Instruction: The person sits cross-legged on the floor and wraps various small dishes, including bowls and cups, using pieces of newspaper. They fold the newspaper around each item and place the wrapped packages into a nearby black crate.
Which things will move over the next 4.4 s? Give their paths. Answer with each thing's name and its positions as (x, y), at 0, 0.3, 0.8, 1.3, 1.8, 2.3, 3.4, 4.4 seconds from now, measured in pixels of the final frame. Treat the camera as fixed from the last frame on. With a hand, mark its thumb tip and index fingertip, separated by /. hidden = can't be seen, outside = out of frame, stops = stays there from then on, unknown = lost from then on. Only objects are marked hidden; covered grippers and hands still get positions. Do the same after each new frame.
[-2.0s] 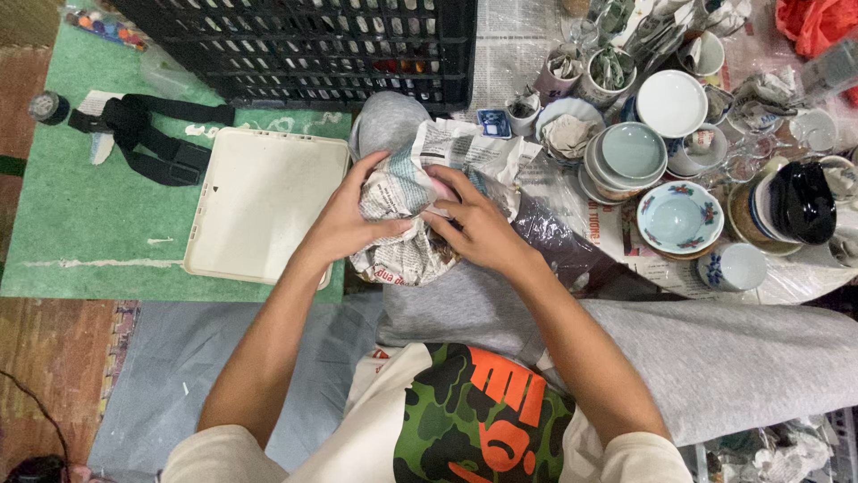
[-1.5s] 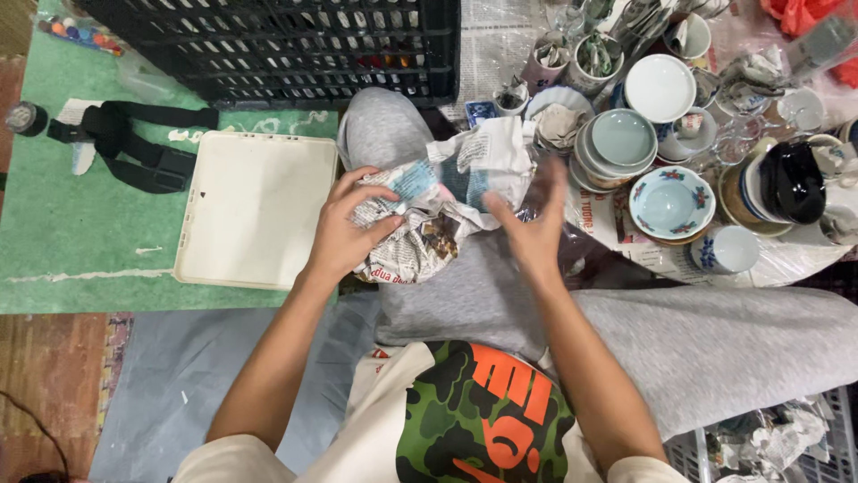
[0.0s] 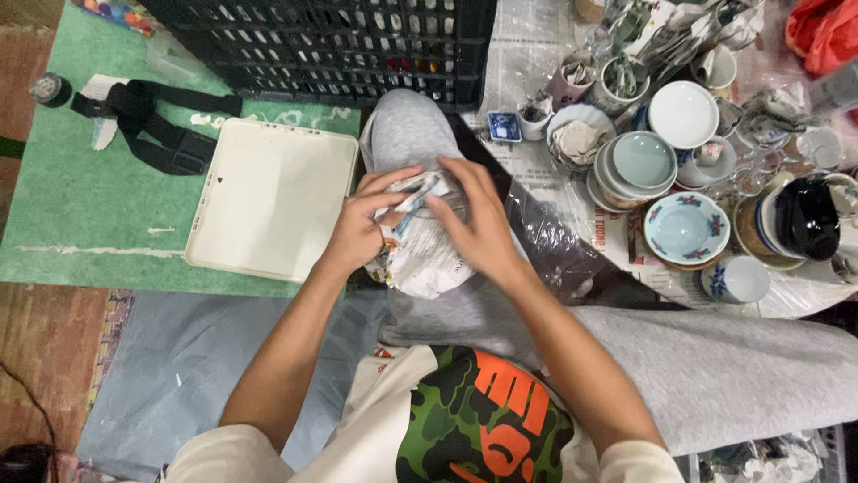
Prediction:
newspaper-wrapped bowl: (421, 239) (420, 241) (451, 238) (532, 298) (556, 329) stops
left hand: (402, 216)/(417, 193) (398, 214)/(399, 176) (452, 253)/(411, 189) (512, 270)/(537, 252) (539, 297)/(552, 307) (576, 293)/(590, 256) (549, 321)/(582, 267) (561, 300)/(590, 274)
right hand: (435, 201)/(442, 172) (421, 206)/(432, 187) (474, 205)/(485, 185) (567, 288)/(589, 253) (571, 311)/(594, 271) (602, 281)/(604, 285) (583, 313)/(598, 282) (551, 379)/(590, 346)

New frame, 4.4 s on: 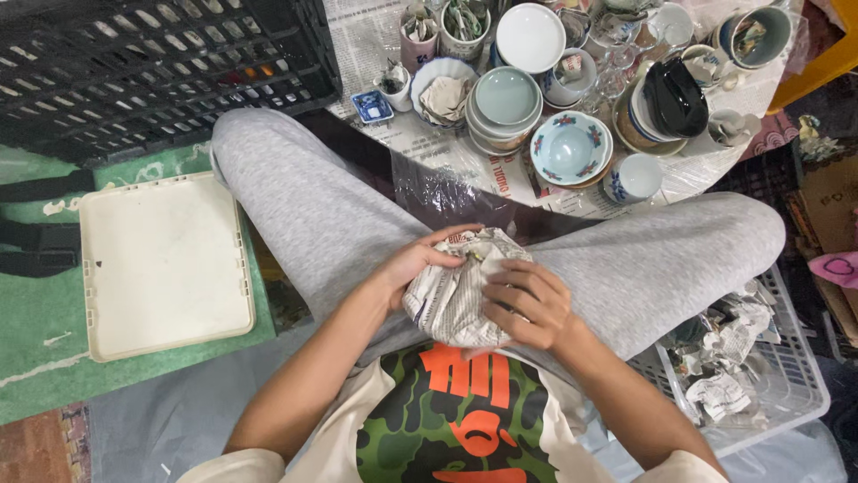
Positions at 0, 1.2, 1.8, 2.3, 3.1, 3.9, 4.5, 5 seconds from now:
newspaper-wrapped bowl: (463, 287) (448, 178) (445, 147) (449, 150) (443, 102) outside outside outside
left hand: (460, 262)/(482, 227) (437, 169)/(419, 156) (437, 117)/(427, 108) (446, 130)/(437, 106) (422, 70)/(429, 73) outside outside outside
right hand: (465, 343)/(484, 300) (454, 151)/(472, 127) (453, 105)/(468, 98) (485, 99)/(466, 103) (479, 60)/(468, 54) outside outside outside

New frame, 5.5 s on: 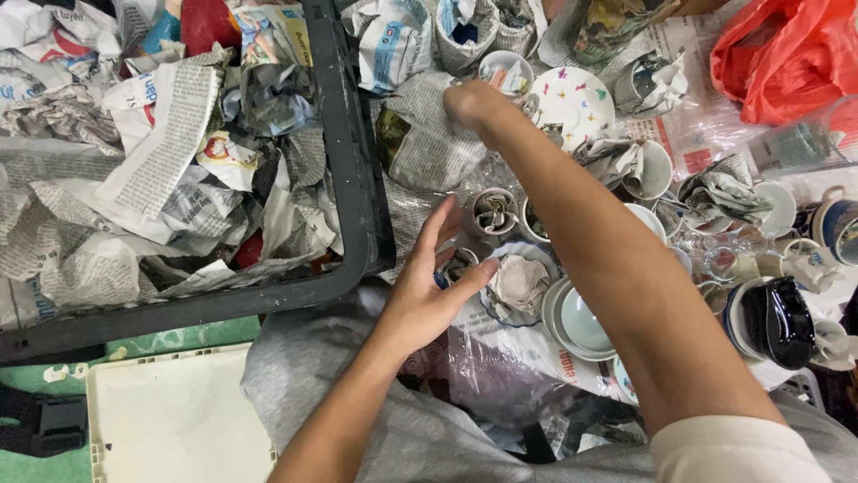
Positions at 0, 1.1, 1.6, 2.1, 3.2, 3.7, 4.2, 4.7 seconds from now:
small clear glass: hidden (560, 144) (540, 130) (585, 152) outside outside outside outside
newspaper scrap with blue print: hidden (562, 139) (556, 120) (549, 99) (581, 465) (614, 458) (577, 466) (570, 458)
left hand: (490, 268)/(451, 198) (494, 281)/(468, 215) (495, 279)/(475, 221) (473, 291)/(475, 259) outside/(598, 467) outside/(565, 455) outside/(568, 454) (560, 478)/(566, 447)
right hand: (446, 103)/(461, 96) (436, 128)/(459, 112) (521, 144)/(540, 108) (531, 138)/(572, 79) outside/(593, 467) outside/(638, 465) outside outside/(594, 470)

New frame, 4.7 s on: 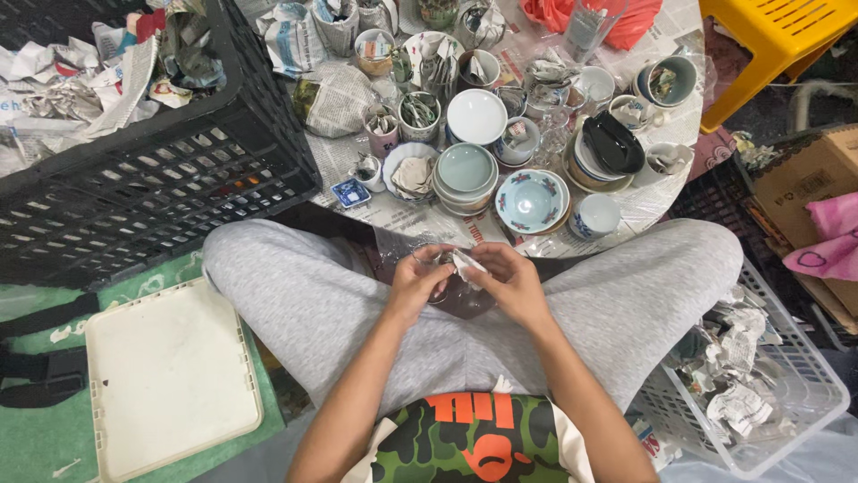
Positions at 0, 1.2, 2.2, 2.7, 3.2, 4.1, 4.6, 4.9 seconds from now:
small clear glass: (432, 279) (428, 276) (422, 275) (418, 272) (418, 272) (416, 267) (419, 271) (411, 266)
newspaper scrap with blue print: (465, 264) (474, 269) (464, 254) (455, 250) (457, 269) (453, 246) (442, 255) (443, 249)
left hand: (451, 268)/(455, 249) (458, 270)/(457, 255) (452, 268)/(448, 275) (444, 260)/(434, 278) (446, 262)/(444, 258) (426, 247)/(427, 237) (442, 258)/(434, 248) (451, 265)/(443, 244)
right hand: (471, 273)/(474, 254) (485, 260)/(483, 249) (500, 250)/(492, 235) (466, 272)/(477, 258) (468, 272)/(467, 257) (470, 272)/(474, 262) (457, 283)/(465, 255) (474, 263)/(475, 261)

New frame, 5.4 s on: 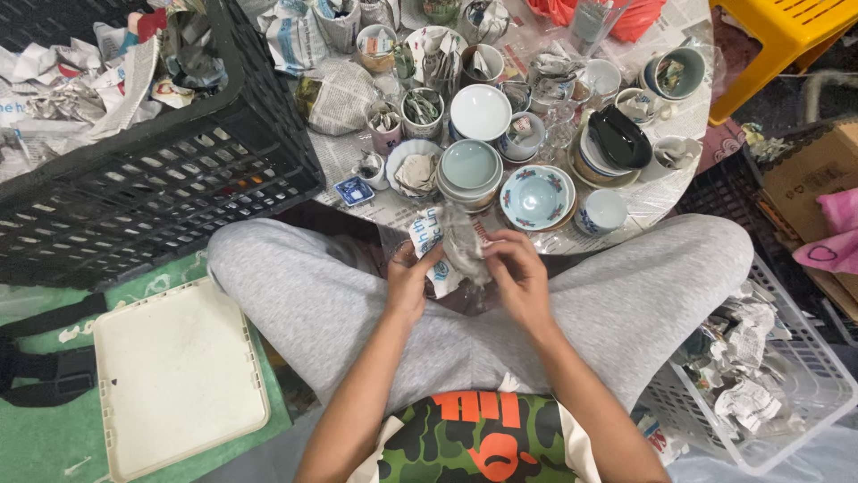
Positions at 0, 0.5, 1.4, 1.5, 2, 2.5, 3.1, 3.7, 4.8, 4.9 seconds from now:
small clear glass: (406, 260) (405, 262) (398, 254) (400, 254) (400, 257) (423, 284) hidden hidden hidden hidden
newspaper scrap with blue print: (449, 248) (452, 255) (468, 246) (477, 246) (492, 236) (444, 226) (439, 253) (427, 278) (462, 319) (464, 319)
left hand: (440, 250)/(437, 237) (438, 249)/(430, 236) (420, 249)/(419, 235) (421, 252)/(423, 234) (420, 241)/(421, 236) (422, 250)/(420, 250) (419, 261)/(430, 252) (411, 260)/(434, 245) (406, 305)/(415, 288) (407, 307)/(419, 290)
right hand: (489, 261)/(489, 245) (468, 277)/(481, 252) (519, 240)/(520, 223) (532, 232)/(530, 222) (551, 218)/(550, 208) (497, 216)/(571, 182) (474, 264)/(474, 245) (462, 311)/(455, 277) (493, 294)/(481, 286) (495, 293)/(483, 290)

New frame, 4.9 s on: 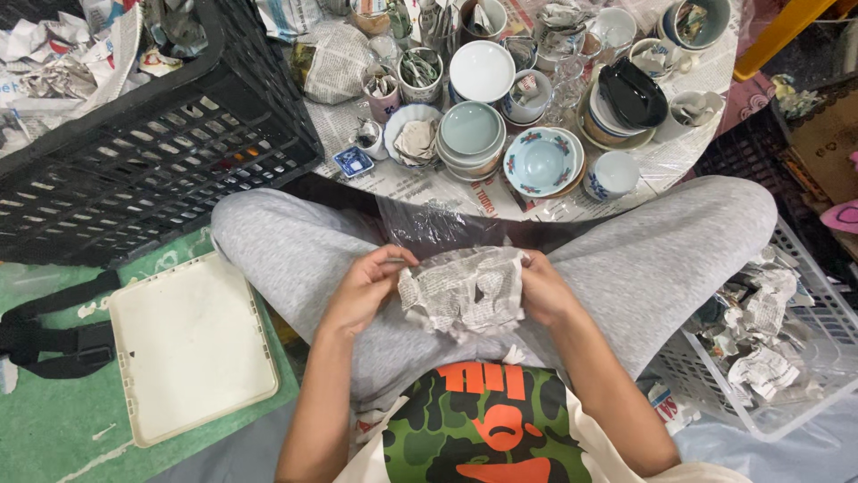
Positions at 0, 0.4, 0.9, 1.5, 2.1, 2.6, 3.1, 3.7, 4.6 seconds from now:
newspaper scrap with blue print: (463, 291) (470, 300) (461, 305) (448, 317) (447, 306) (458, 302) (457, 302) (462, 290) (459, 276)
left hand: (405, 279)/(416, 262) (420, 317)/(431, 261) (437, 301)/(440, 273) (430, 296)/(438, 275) (429, 279)/(431, 271) (435, 283)/(447, 270) (439, 298)/(449, 266) (446, 313)/(456, 275) (441, 281)/(447, 272)
right hand: (495, 264)/(483, 261) (498, 264)/(488, 266) (484, 271)/(472, 264) (471, 297)/(469, 278) (465, 304)/(463, 264) (465, 295)/(454, 264) (469, 290)/(459, 268) (466, 292)/(450, 266) (466, 297)/(459, 260)

